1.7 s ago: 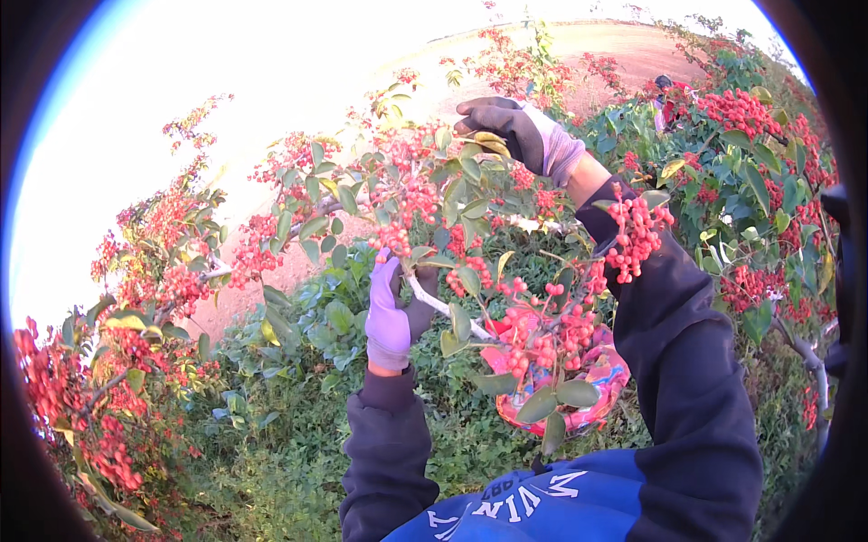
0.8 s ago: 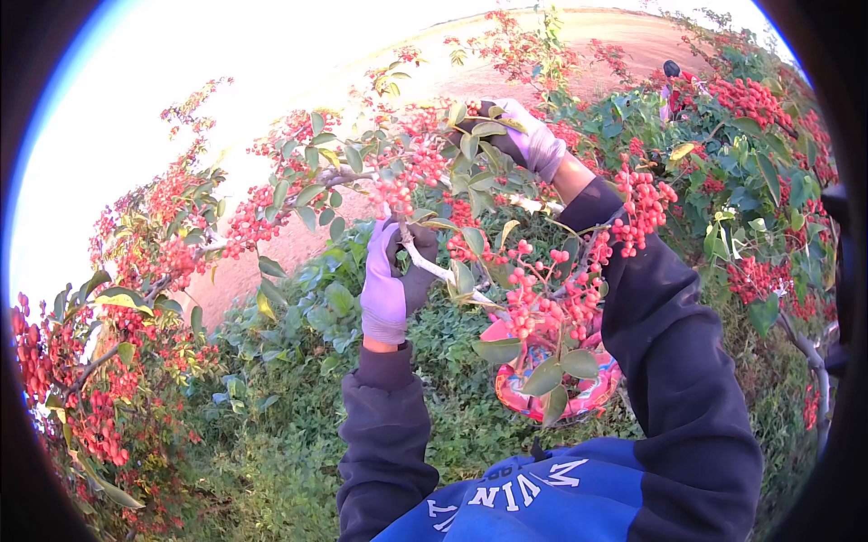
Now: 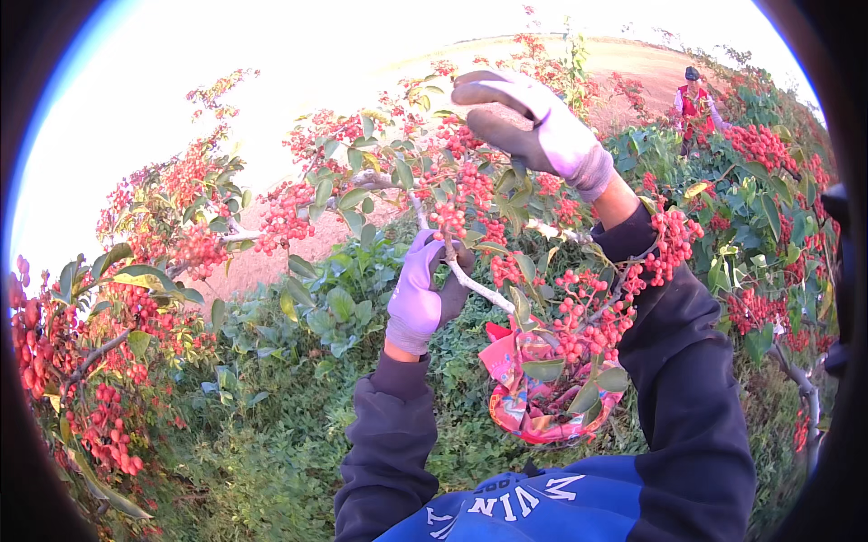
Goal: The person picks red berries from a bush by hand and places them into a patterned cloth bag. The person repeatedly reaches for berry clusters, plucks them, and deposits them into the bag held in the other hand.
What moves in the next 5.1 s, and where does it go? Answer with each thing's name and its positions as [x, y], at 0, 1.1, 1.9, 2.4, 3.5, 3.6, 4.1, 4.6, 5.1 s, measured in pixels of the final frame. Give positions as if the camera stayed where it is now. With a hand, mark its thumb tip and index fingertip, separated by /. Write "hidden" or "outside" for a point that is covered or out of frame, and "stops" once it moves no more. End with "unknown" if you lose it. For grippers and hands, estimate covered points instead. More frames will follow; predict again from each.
left hand: [462, 266]/[460, 253] [409, 227]/[408, 186] [262, 195]/[260, 184] [277, 183]/[268, 167] [327, 288]/[332, 265] [336, 299]/[345, 278] [386, 425]/[390, 418] [403, 450]/[406, 444] [409, 455]/[413, 449]
right hand: [482, 125]/[473, 102] [370, 283]/[351, 252] [300, 145]/[302, 122] [288, 141]/[307, 106] [492, 214]/[486, 214] [494, 200]/[484, 197] [523, 223]/[531, 215] [534, 188]/[537, 190] [512, 183]/[513, 194]

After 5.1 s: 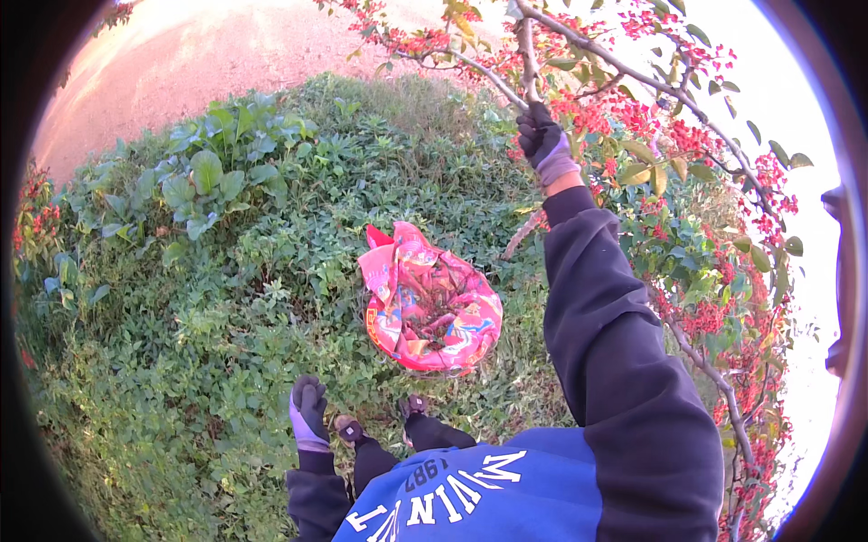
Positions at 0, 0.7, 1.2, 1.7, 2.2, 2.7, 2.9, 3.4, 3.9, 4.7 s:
left hand: [306, 388]/[305, 378] [331, 396]/[329, 388] [365, 396]/[364, 392] [391, 401]/[389, 397] [412, 337]/[410, 334] [414, 346]/[412, 346] [417, 335]/[413, 335] [424, 333]/[422, 335] [417, 328]/[422, 331] [414, 343]/[413, 345]
right hand: [536, 102]/[530, 111] [579, 153]/[568, 149] [462, 337]/[464, 336] [432, 353]/[441, 353] [433, 349]/[432, 349] [421, 346]/[415, 349] [427, 340]/[431, 337] [438, 347]/[438, 346] [432, 357]/[428, 356] [423, 355]/[416, 355]

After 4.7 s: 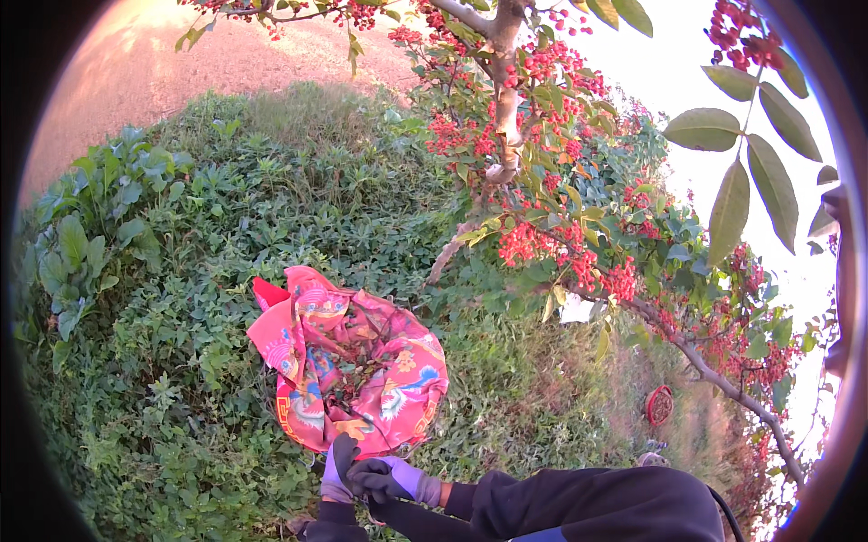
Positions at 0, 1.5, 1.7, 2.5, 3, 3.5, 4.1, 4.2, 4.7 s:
pink patterned cloth bag on a wire frame: [355, 366] [355, 366] [355, 366] [351, 365] [365, 375] [317, 456] [369, 393] [371, 386] [365, 373]
left hand: [343, 440]/[344, 435] [339, 425]/[338, 422] [344, 430]/[343, 430] [339, 396]/[347, 400] [348, 379]/[360, 384] [350, 435]/[366, 429] [444, 362]/[456, 365] [433, 361]/[445, 365] [401, 400]/[408, 404]
right hand: [360, 477]/[350, 476] [378, 424]/[379, 424] [361, 425]/[366, 413] [379, 470]/[374, 465] [384, 474]/[377, 470] [410, 464]/[396, 465] [512, 216]/[508, 212] [514, 211]/[510, 207] [489, 233]/[493, 226]

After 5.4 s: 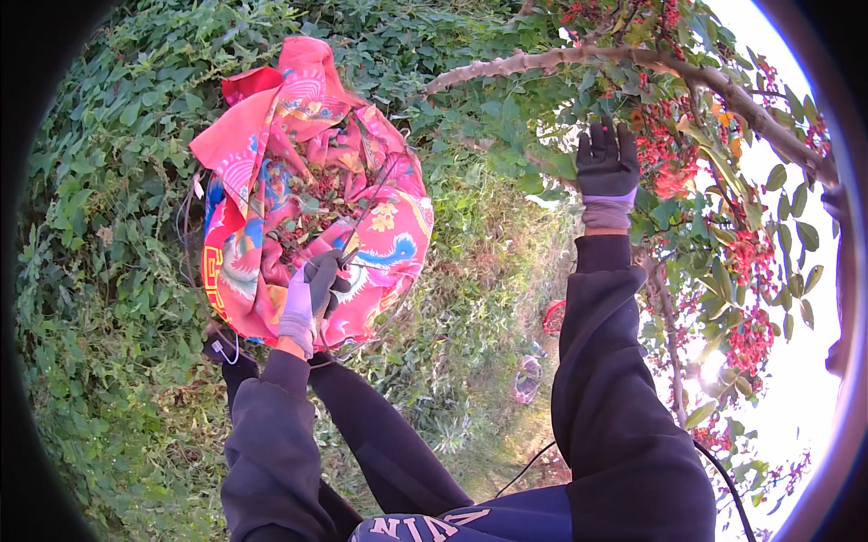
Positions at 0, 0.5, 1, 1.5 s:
left hand: [332, 255]/[342, 256] [330, 262]/[336, 255] [330, 284]/[337, 276] [325, 282]/[331, 273]
right hand: [631, 137]/[621, 123] [635, 124]/[633, 113] [619, 87]/[624, 82] [593, 98]/[594, 86]

